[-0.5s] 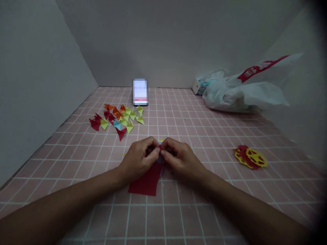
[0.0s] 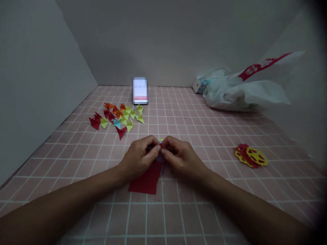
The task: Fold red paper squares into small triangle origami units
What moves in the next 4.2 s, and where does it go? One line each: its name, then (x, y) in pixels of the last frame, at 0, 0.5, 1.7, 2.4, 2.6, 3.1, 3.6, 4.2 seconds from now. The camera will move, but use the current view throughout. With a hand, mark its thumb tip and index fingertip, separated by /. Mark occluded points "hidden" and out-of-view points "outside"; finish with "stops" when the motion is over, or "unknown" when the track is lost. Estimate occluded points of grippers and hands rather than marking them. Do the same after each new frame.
small red folded origami unit: (161, 146) (162, 148) (161, 144) (162, 143) (162, 143) (161, 143) (162, 143) (164, 140)
left hand: (160, 147)/(159, 152) (160, 146)/(159, 149) (158, 147)/(159, 148) (161, 145)/(159, 152) (159, 145)/(157, 153) (159, 144)/(158, 152) (160, 146)/(156, 155) (160, 146)/(159, 143)
right hand: (162, 150)/(163, 154) (162, 147)/(163, 151) (161, 146)/(163, 149) (162, 147)/(164, 154) (161, 147)/(164, 155) (162, 149)/(164, 158) (163, 148)/(167, 157) (165, 145)/(165, 145)

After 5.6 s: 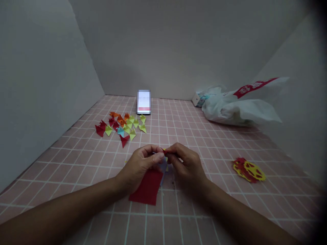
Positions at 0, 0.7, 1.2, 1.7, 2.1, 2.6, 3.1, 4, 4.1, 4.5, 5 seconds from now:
small red folded origami unit: (165, 152) (162, 153) (161, 155) (160, 156) (157, 153) (159, 155) stops
left hand: (165, 155)/(162, 154) (162, 150)/(161, 150) (161, 152)/(161, 156) (162, 151)/(160, 155) (158, 146)/(157, 151) (159, 150)/(159, 154) (159, 151)/(159, 155) (162, 154)/(160, 158) stops
right hand: (169, 153)/(165, 156) (167, 156)/(163, 158) (165, 157)/(161, 160) (165, 157)/(158, 154) (163, 159)/(160, 162) (164, 157)/(162, 155) (163, 159)/(160, 163) (164, 157)/(163, 158) (163, 157)/(162, 159) (164, 158)/(162, 163) (163, 159)/(161, 163)

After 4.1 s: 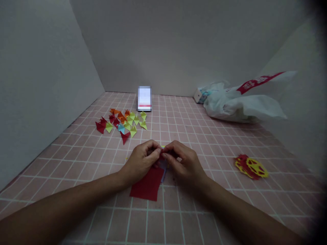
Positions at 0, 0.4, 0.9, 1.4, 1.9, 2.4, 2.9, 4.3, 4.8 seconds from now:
right hand: (164, 153)/(163, 155) (165, 154)/(163, 159) (164, 156)/(162, 159) (164, 157)/(164, 162) (164, 157)/(164, 162) (163, 157)/(160, 162) (164, 155)/(162, 158) (167, 153)/(164, 155) (168, 154)/(165, 157)

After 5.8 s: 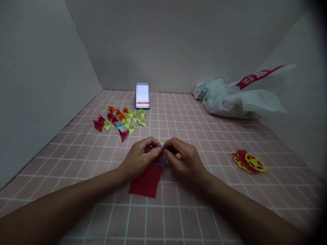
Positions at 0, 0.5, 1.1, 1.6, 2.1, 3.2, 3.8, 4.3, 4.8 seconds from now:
left hand: (163, 149)/(161, 152) (163, 148)/(161, 152) (159, 142)/(157, 147) (164, 148)/(161, 149) (162, 145)/(160, 148) (165, 150)/(162, 146) (161, 149)/(158, 149) (161, 148)/(159, 144) (160, 148)/(160, 145)

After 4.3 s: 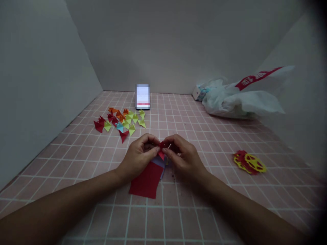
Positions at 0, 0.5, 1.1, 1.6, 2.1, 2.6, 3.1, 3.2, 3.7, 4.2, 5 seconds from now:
left hand: (161, 148)/(159, 145) (160, 149)/(160, 145) (159, 149)/(160, 147) (158, 149)/(163, 151) (158, 149)/(162, 151) (158, 149)/(162, 151) (158, 149)/(161, 151) (158, 149)/(161, 152) (158, 150)/(163, 150) (161, 150)/(159, 146) (160, 148)/(162, 145)
right hand: (164, 150)/(162, 147) (165, 150)/(165, 147) (166, 148)/(165, 148) (169, 147)/(167, 151) (168, 148)/(169, 153) (168, 149)/(168, 152) (168, 144)/(168, 149) (169, 142)/(169, 148) (168, 142)/(169, 143) (166, 148)/(163, 148) (167, 146)/(165, 148)

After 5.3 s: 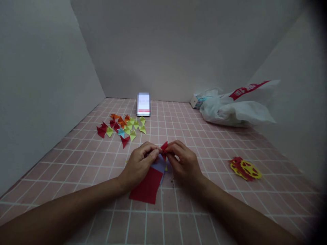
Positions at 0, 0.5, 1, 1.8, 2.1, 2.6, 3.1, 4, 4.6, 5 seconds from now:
small red folded origami unit: (163, 150) (164, 150) (163, 149) (162, 151) (162, 151) (162, 153) (161, 151) (149, 140) (113, 143) (113, 139)
left hand: (160, 150)/(163, 154) (161, 150)/(162, 154) (163, 153)/(160, 155) (159, 151)/(160, 157) (161, 152)/(159, 157) (158, 147)/(158, 153) (162, 156)/(161, 147) (151, 141)/(151, 138) (113, 144)/(115, 143) (111, 139)/(113, 140)
right hand: (168, 152)/(164, 157) (167, 152)/(163, 157) (167, 153)/(163, 158) (166, 155)/(162, 158) (166, 156)/(162, 159) (166, 154)/(163, 156) (165, 151)/(163, 153) (171, 146)/(170, 148) (168, 148)/(167, 152) (167, 147)/(167, 153)

